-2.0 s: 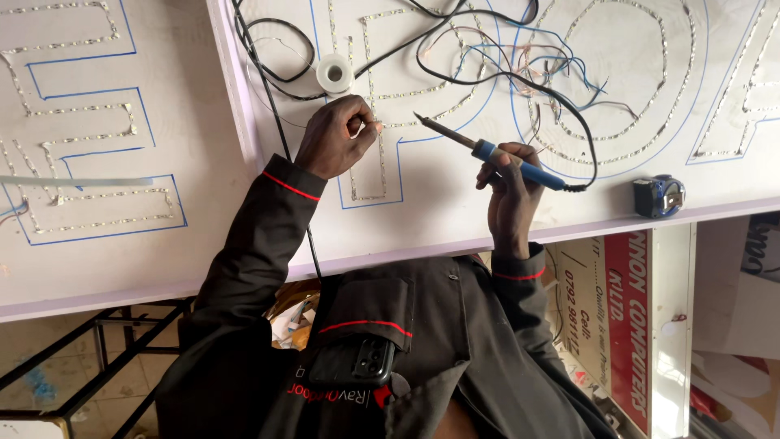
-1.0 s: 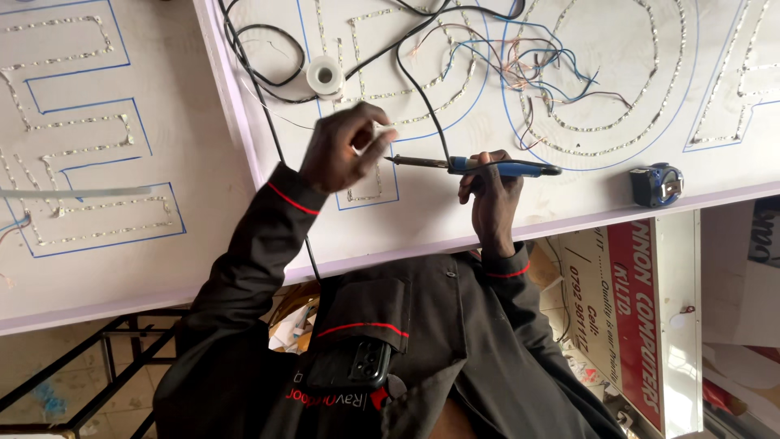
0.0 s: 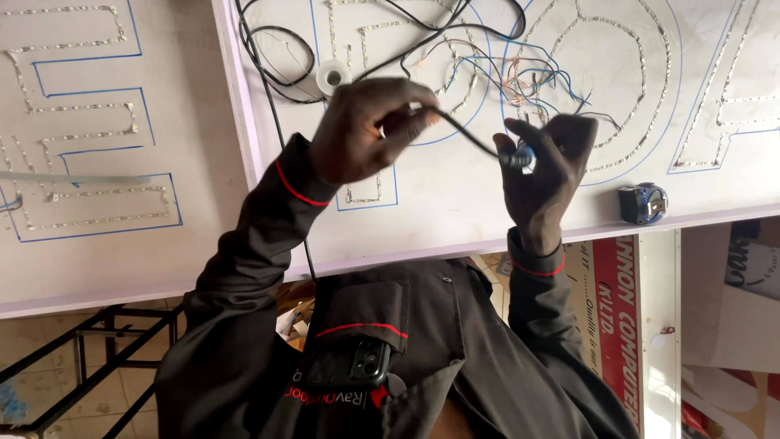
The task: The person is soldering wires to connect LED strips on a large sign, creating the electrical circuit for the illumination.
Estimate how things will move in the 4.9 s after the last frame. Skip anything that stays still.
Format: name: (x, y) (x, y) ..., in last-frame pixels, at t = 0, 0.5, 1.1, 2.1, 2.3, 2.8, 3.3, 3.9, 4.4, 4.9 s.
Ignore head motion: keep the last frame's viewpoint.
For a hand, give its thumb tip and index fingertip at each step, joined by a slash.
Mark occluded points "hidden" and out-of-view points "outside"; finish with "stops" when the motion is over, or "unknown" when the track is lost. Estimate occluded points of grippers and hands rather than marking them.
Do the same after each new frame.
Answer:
blue-handled soldering iron: (522, 159) (506, 121) (461, 145) (487, 58) (453, 94) (449, 93) (522, 65) (487, 104) (481, 122) (478, 131)
left hand: (436, 116)/(435, 112) (466, 93)/(468, 58) (514, 121)/(523, 96) (460, 117)/(454, 123) (460, 98)/(458, 101) (435, 99)/(436, 91) (362, 106)/(389, 80) (377, 142)/(388, 141) (377, 140)/(378, 135) (371, 128)/(375, 130)
right hand: (499, 131)/(509, 122) (472, 129)/(492, 100) (435, 163)/(429, 158) (484, 96)/(484, 63) (464, 121)/(458, 112) (546, 158)/(517, 180) (553, 108)/(550, 70) (517, 116)/(509, 102) (506, 121)/(489, 114) (490, 126)/(480, 122)

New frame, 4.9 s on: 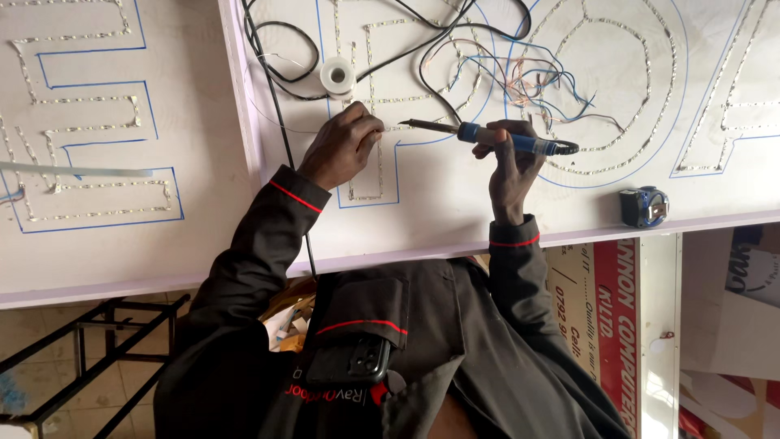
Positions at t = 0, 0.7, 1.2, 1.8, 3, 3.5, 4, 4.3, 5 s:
blue-handled soldering iron: (485, 135) (479, 153) stops
right hand: (498, 130)/(488, 126) (482, 152)/(481, 147) (482, 150)/(479, 145) (486, 144)/(479, 144) (487, 146)/(477, 145) (486, 148)/(478, 145) (490, 147)/(481, 149) (489, 146)/(481, 147) (488, 148)/(477, 145)

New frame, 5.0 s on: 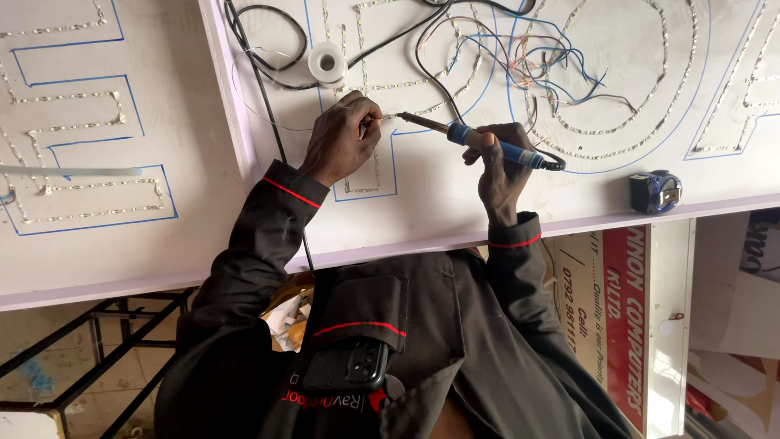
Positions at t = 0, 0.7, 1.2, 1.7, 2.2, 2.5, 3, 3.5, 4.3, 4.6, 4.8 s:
blue-handled soldering iron: (473, 139) (473, 138) (473, 137) (485, 131) (490, 121) (497, 124) (541, 111) (542, 143) (546, 143) (541, 145) (538, 144)
short blue-and-white wire: hidden hidden hidden hidden hidden hidden hidden hidden (457, 69) (422, 97) (395, 127)
left hand: (375, 123)/(377, 122) (376, 120)/(379, 118) (375, 120)/(380, 118) (366, 109)/(380, 106) (354, 109)/(368, 94) (361, 112)/(379, 109) (365, 112)/(375, 118) (395, 111)/(403, 110) (468, 71)/(454, 76) (436, 89)/(435, 97) (427, 96)/(427, 109)
right hand: (486, 135)/(476, 132) (485, 134)/(476, 130) (486, 134)/(475, 129) (510, 128)/(493, 122) (507, 117)/(496, 116) (527, 121)/(508, 116) (586, 124)/(562, 113) (578, 161)/(561, 145) (575, 158)/(558, 152) (574, 160)/(554, 154) (572, 159)/(551, 154)

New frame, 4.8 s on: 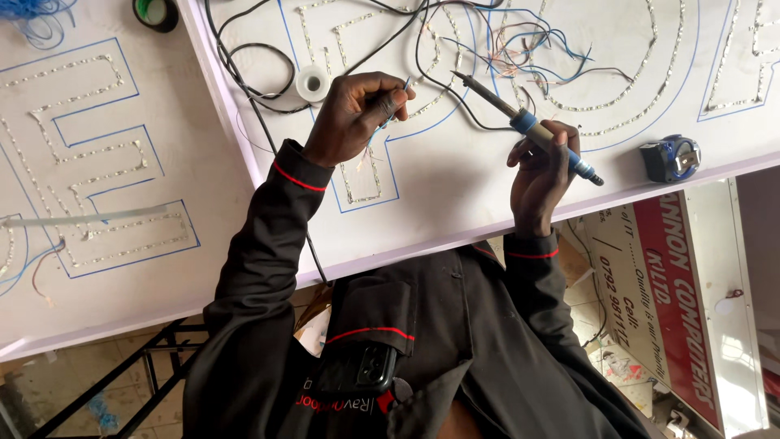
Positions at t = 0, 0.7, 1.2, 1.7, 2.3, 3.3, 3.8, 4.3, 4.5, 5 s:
blue-handled soldering iron: (526, 124) (467, 146) (460, 147) (458, 145) (456, 147) (452, 147) (460, 145) (471, 147) stops
short blue-and-white wire: (379, 129) (373, 183) (368, 170) (370, 171) (370, 174) (375, 167) stops
left hand: (404, 94)/(408, 107) (368, 136)/(370, 136) (364, 130)/(367, 135) (362, 128)/(368, 133) (364, 129)/(369, 136) (367, 130)/(365, 139) stops
right hand: (562, 133)/(543, 132) (489, 147)/(480, 140) (478, 145)/(472, 145) (476, 144)/(471, 144) (470, 146)/(467, 144) (465, 148)/(461, 146) (476, 144)/(472, 144) (494, 139)/(486, 150) (486, 142)/(478, 148) (486, 143)/(482, 155)

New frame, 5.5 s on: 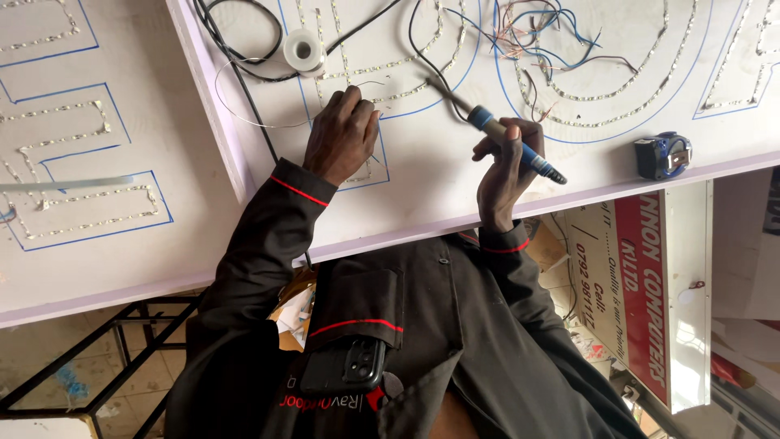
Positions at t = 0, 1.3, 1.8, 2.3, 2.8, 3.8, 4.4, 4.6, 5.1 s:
blue-handled soldering iron: (492, 127) (557, 115) (531, 80) (451, 87) (440, 137) (435, 152) stops
short blue-and-white wire: (375, 156) (359, 166) stops
short dark twisted wire: hidden outside (409, 139) (396, 131) (343, 164) (342, 164) (339, 157) (334, 154) (332, 153)
left hand: (374, 111)/(368, 119) outside (414, 96)/(427, 98) (405, 120)/(411, 116) (364, 101)/(362, 99) (362, 108)/(361, 109) (361, 105)/(361, 107) (360, 102)/(362, 106) (353, 102)/(358, 107)
right hand: (517, 128)/(503, 121) (554, 152)/(558, 125) (478, 107)/(491, 101) (421, 120)/(421, 113) (433, 150)/(436, 130) (435, 159)/(432, 145) stops

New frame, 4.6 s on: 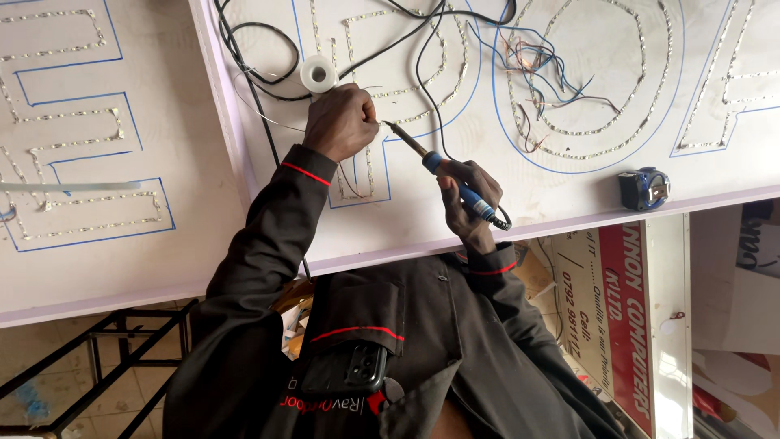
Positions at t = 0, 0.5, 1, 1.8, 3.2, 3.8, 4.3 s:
blue-handled soldering iron: (442, 171) (440, 168) (449, 165) (454, 165) (461, 158) (466, 157) (533, 156)
white spool of solder wire: (318, 74) (318, 74) (318, 74) (318, 74) (318, 74) (316, 74) (392, 87)
left hand: (367, 122)/(369, 126) (361, 121)/(366, 126) (357, 119)/(364, 124) (357, 119)/(360, 115) (369, 104)/(365, 95) (354, 88)/(353, 94) (442, 115)/(451, 104)
right hand: (443, 177)/(438, 165) (444, 174)/(441, 166) (456, 172)/(450, 161) (462, 179)/(462, 159) (464, 173)/(469, 161) (464, 172)/(469, 158) (531, 184)/(538, 160)

